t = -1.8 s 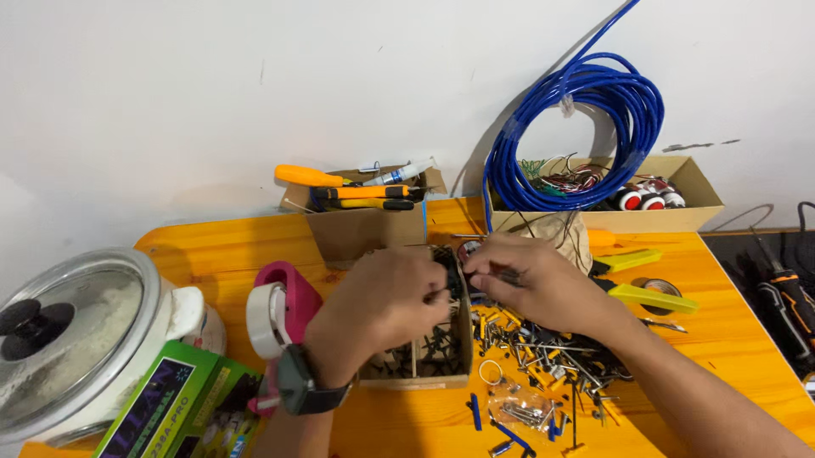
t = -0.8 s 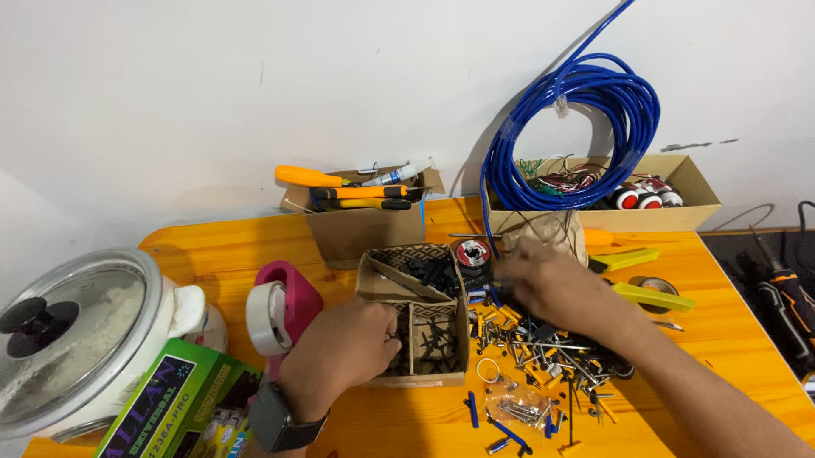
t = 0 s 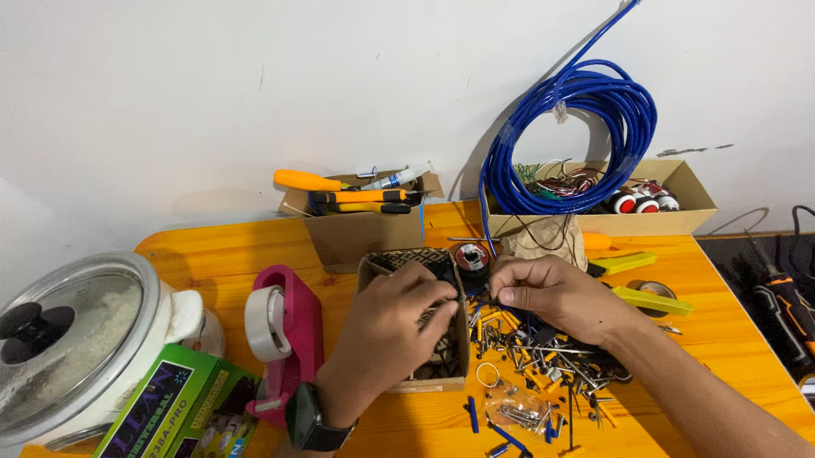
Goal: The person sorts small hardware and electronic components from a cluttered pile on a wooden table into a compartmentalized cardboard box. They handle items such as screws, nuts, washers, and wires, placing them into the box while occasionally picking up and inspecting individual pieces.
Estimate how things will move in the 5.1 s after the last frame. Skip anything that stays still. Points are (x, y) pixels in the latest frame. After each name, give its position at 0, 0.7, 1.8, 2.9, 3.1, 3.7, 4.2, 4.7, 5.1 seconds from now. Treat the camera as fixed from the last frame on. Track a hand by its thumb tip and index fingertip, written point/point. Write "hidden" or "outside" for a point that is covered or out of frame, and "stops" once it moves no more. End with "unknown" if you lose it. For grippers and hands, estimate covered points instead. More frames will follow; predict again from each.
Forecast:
left hand: (454, 309)/(447, 300) (433, 325)/(424, 326) (481, 322)/(473, 312) (382, 352)/(370, 344) (378, 356)/(372, 354) (436, 332)/(426, 327) (460, 329)/(460, 309) (489, 343)/(487, 307) (470, 341)/(458, 316)
right hand: (499, 297)/(501, 306) (505, 321)/(502, 316) (493, 323)/(492, 310) (521, 327)/(512, 321) (515, 343)/(512, 339) (512, 338)/(517, 331) (502, 318)/(498, 317) (500, 311)/(488, 310) (492, 315)/(479, 315)

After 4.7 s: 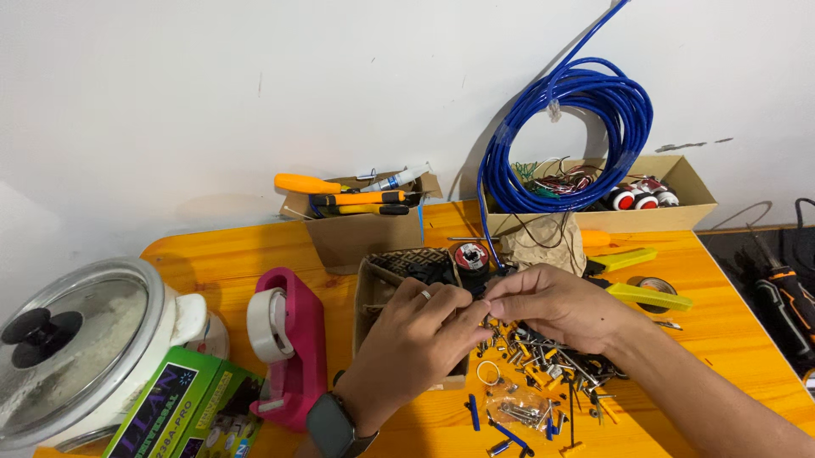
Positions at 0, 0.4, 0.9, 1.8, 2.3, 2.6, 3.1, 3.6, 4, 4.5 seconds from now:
left hand: (486, 339)/(483, 304) (467, 338)/(454, 314) (385, 353)/(370, 342) (445, 314)/(451, 299) (457, 318)/(463, 305) (451, 318)/(465, 300) (466, 297)/(467, 285) (469, 302)/(480, 287) (424, 308)/(439, 306) (438, 335)/(442, 325)
right hand: (497, 309)/(485, 308) (489, 312)/(476, 313) (504, 327)/(505, 321) (520, 311)/(503, 306) (491, 316)/(477, 298) (499, 308)/(485, 304) (493, 292)/(490, 293) (486, 296)/(477, 301) (479, 302)/(471, 291) (481, 306)/(473, 298)

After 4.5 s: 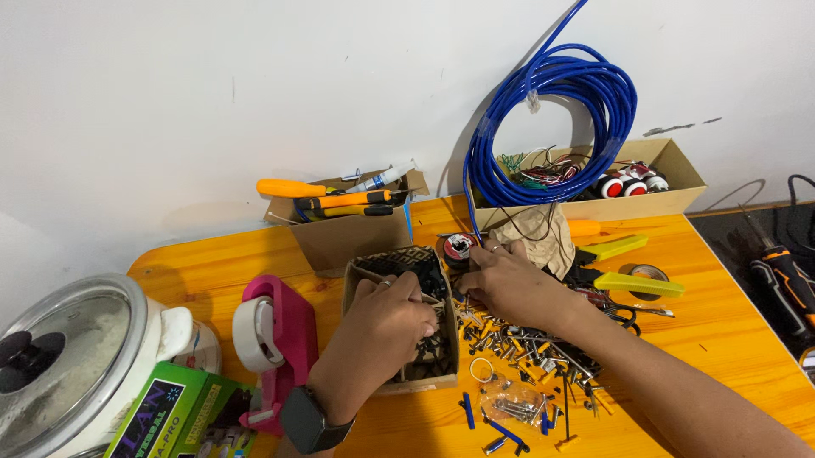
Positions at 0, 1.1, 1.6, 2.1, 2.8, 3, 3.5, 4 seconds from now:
flat black plastic strip: hidden (478, 303) (485, 305) (492, 255) (513, 228) (488, 248) (469, 243) (469, 243)
left hand: (423, 335)/(427, 325) (418, 322)/(431, 314) (423, 317)/(430, 312) (414, 300)/(426, 289) (435, 305)/(437, 294) (435, 305)/(436, 299) (431, 303)/(431, 294) (452, 294)/(441, 285)
right hand: (470, 301)/(461, 294) (492, 295)/(484, 293) (502, 313)/(471, 298) (498, 247)/(482, 227) (545, 218)/(550, 202) (521, 245)/(519, 236) (488, 283)/(485, 277) (469, 280)/(472, 271)

